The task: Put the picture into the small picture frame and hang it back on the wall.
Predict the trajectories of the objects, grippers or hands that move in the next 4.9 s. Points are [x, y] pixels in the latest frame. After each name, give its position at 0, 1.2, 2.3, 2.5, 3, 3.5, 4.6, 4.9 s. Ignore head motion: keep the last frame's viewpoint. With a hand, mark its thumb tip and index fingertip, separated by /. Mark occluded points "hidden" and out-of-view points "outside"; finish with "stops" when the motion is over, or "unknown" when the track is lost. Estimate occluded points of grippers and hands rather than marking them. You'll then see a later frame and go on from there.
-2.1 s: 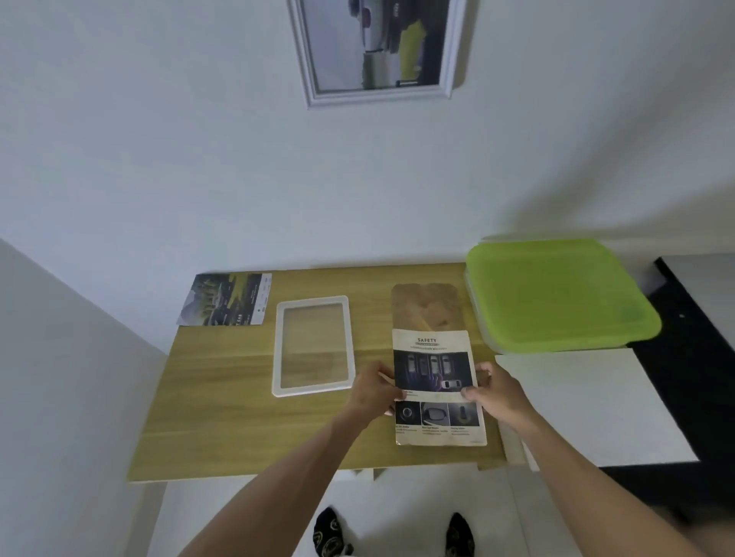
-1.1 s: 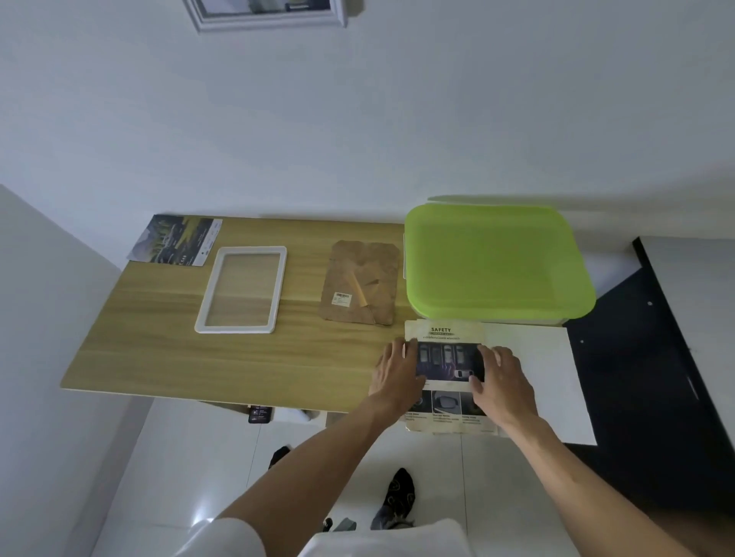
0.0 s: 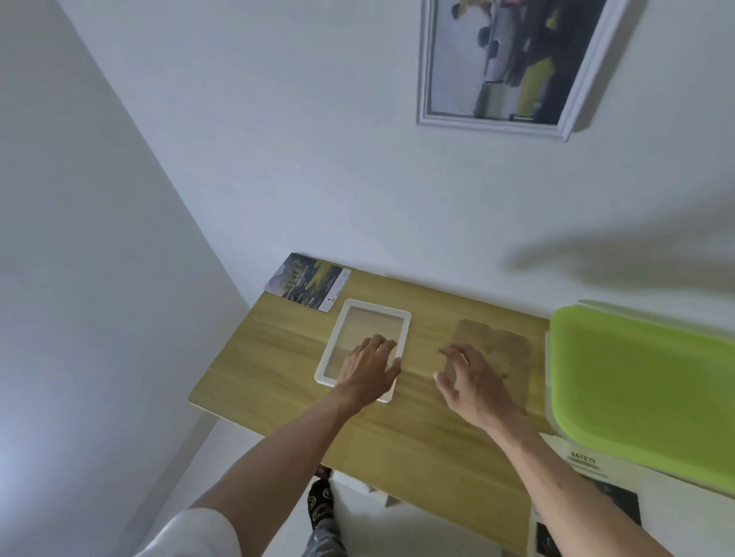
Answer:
truck picture with specification back: [308, 281] [301, 279] [310, 259] [320, 251] [351, 282] [360, 345] stops
left hand: [398, 358]/[394, 343] [285, 296]/[292, 287] [289, 241]/[287, 222] [295, 241]/[295, 222] [316, 289]/[329, 255] [326, 345]/[338, 321] [333, 342]/[334, 324] [339, 331]/[338, 313]
right hand: [439, 376]/[445, 357] [304, 303]/[311, 285] [336, 256]/[325, 242] [348, 252]/[344, 231] [367, 293]/[384, 273] [383, 359]/[394, 337] [379, 353]/[394, 337] [390, 348]/[409, 336]

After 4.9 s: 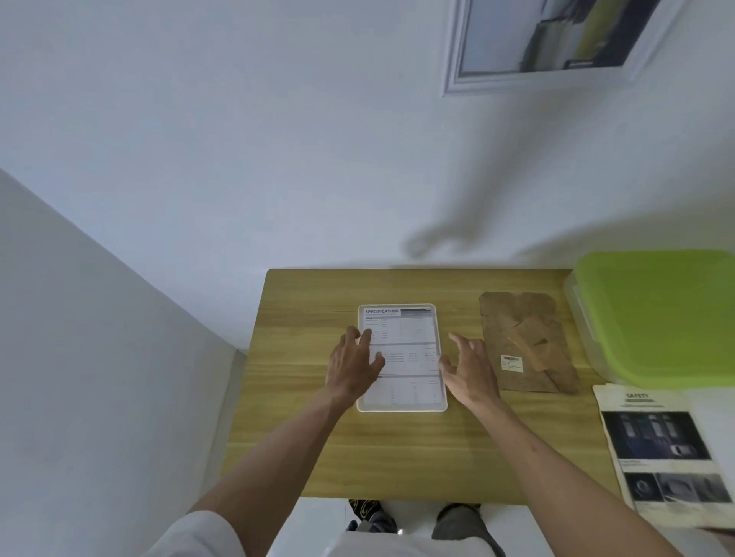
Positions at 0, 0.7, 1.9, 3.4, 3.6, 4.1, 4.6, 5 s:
small white picture frame: [401, 357] [401, 357] [401, 357] [401, 357] [401, 357] [401, 357] [402, 361] [418, 329]
brown frame backing board: [527, 341] [536, 338] [404, 354] [400, 358] [401, 357] [401, 356] [402, 362] [418, 330]
left hand: [379, 352]/[367, 331] [514, 353]/[499, 351] [365, 382]/[363, 359] [369, 363]/[381, 308] [366, 377]/[382, 310] [370, 386]/[381, 315] [375, 363]/[361, 339] [384, 352]/[385, 314]
right hand: [442, 354]/[452, 332] [549, 363]/[562, 345] [437, 382]/[446, 353] [433, 383]/[413, 308] [430, 383]/[409, 309] [431, 381]/[413, 314] [435, 363]/[445, 353] [450, 328]/[464, 305]

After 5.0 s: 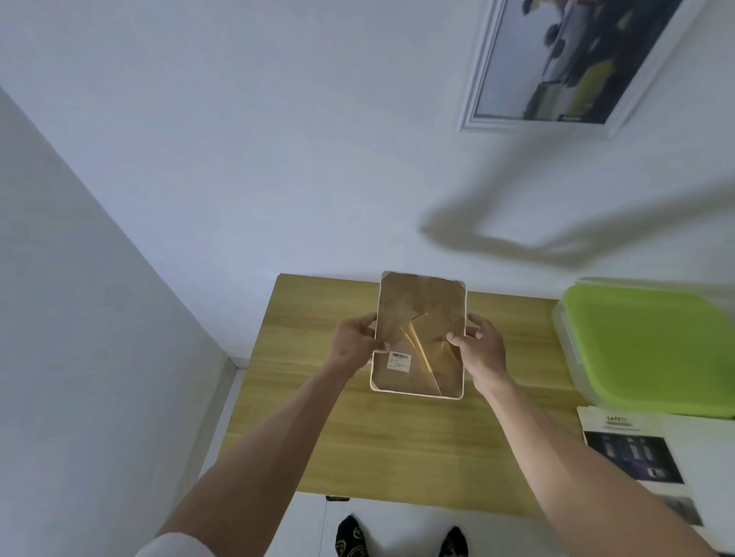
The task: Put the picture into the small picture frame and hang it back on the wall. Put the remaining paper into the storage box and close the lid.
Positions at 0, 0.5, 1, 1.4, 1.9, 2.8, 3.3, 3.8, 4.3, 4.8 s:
truck picture with specification back: hidden hidden [579, 259] [658, 192] outside outside outside outside outside outside
small white picture frame: [419, 335] [470, 304] [611, 290] [702, 199] outside outside outside outside outside outside
brown frame backing board: [419, 335] [488, 311] hidden hidden hidden hidden hidden hidden hidden hidden
left hand: [387, 353]/[390, 319] [461, 325]/[475, 306] [695, 358]/[674, 303] outside/[682, 116] outside outside outside outside outside [686, 269]/[641, 246]
right hand: [449, 337]/[463, 317] [485, 276]/[491, 259] [697, 281]/[678, 256] outside outside outside outside outside outside outside

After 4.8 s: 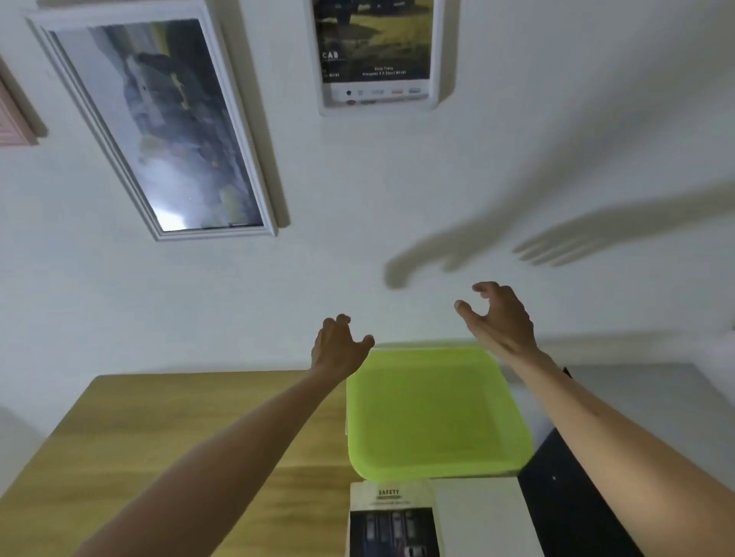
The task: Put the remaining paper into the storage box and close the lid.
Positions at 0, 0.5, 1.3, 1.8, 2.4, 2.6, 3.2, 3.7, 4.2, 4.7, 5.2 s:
cream safety leaflet: [394, 540] [394, 540] [394, 540] [394, 540] [394, 540] [394, 540] [394, 540] [394, 540] [394, 540] [394, 540] outside
white paper sheet: [477, 523] [477, 523] [477, 523] [477, 523] [477, 523] [477, 523] [477, 523] [477, 523] [477, 523] [477, 523] outside
green storage box lid: [434, 411] [440, 408] [439, 405] [415, 409] [283, 420] [250, 420] [247, 429] stops
left hand: [370, 336]/[347, 318] [390, 438]/[358, 437] [395, 448]/[353, 435] [362, 455]/[327, 435] [222, 470]/[187, 445] [185, 469]/[160, 447] [190, 471]/[164, 459] [190, 452]/[157, 444] [322, 490]/[298, 485] [390, 556]/[348, 534] outside/[356, 540]
right hand: [460, 302]/[474, 289] [492, 401]/[517, 386] [480, 379]/[490, 383] [474, 411]/[474, 376] [339, 434]/[355, 403] [300, 435]/[331, 396] [302, 439]/[323, 411] [295, 430]/[309, 406] [395, 437]/[391, 425] [502, 531]/[534, 498] [518, 549]/[534, 520]

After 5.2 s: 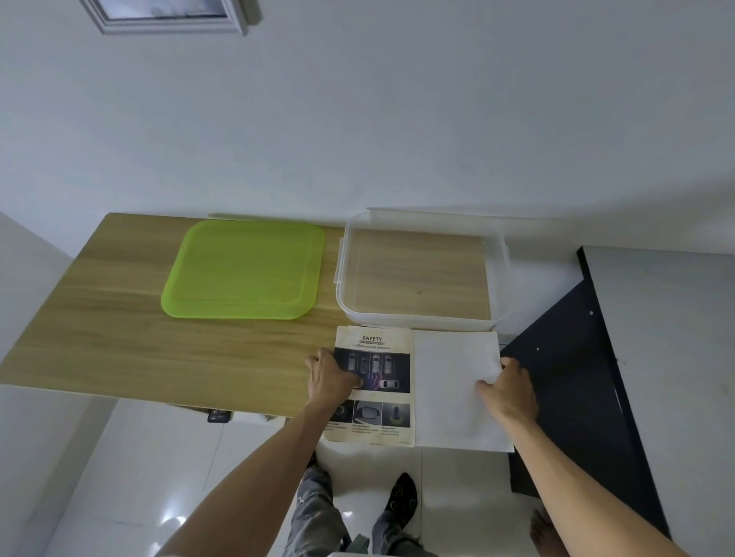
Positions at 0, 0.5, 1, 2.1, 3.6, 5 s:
cream safety leaflet: [372, 385] [366, 397] [337, 382] [384, 249] [389, 283] [389, 283]
white paper sheet: [448, 388] [443, 399] [424, 396] [452, 257] [461, 295] [461, 295]
left hand: [363, 385]/[335, 362] [338, 406]/[339, 360] [301, 404]/[301, 355] [355, 256]/[356, 220] [386, 283]/[382, 263] [184, 279]/[164, 288]
right hand: [479, 386]/[500, 367] [485, 404]/[489, 373] [469, 407]/[474, 377] [489, 252]/[493, 231] [429, 288]/[446, 263] [293, 282]/[312, 276]

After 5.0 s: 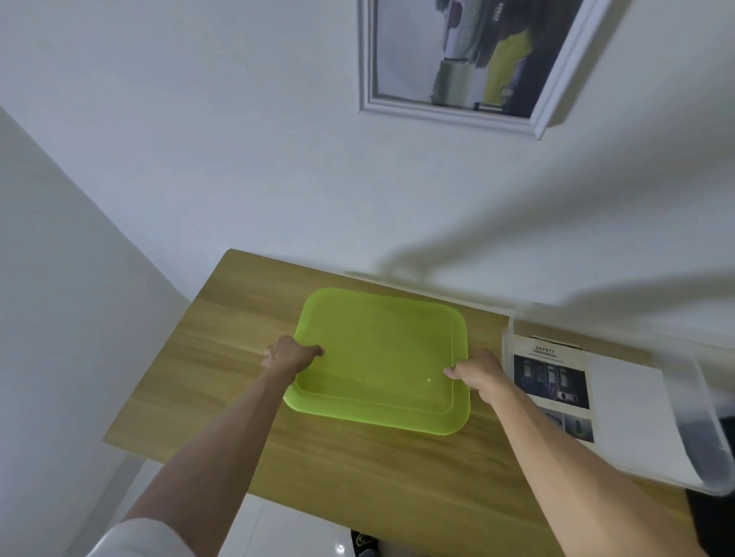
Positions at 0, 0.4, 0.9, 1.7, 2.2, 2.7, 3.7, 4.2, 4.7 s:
green storage box lid: [381, 359] [423, 357] [572, 392] [616, 399] [608, 401] [607, 402] [612, 399] [608, 393] [608, 394]
left hand: [324, 352]/[295, 353] [359, 352]/[332, 351] [491, 392]/[472, 378] [544, 390]/[526, 386] [536, 395]/[517, 389] [537, 395]/[513, 380] [585, 396]/[547, 346] [579, 385]/[540, 340] [580, 379]/[543, 336]
right hand: [444, 376]/[457, 367] [499, 373]/[506, 361] [664, 419]/[661, 410] [688, 414]/[706, 424] [678, 421]/[702, 428] [677, 424]/[711, 416] [669, 408]/[684, 377] [662, 401]/[683, 374] [666, 401]/[687, 371]

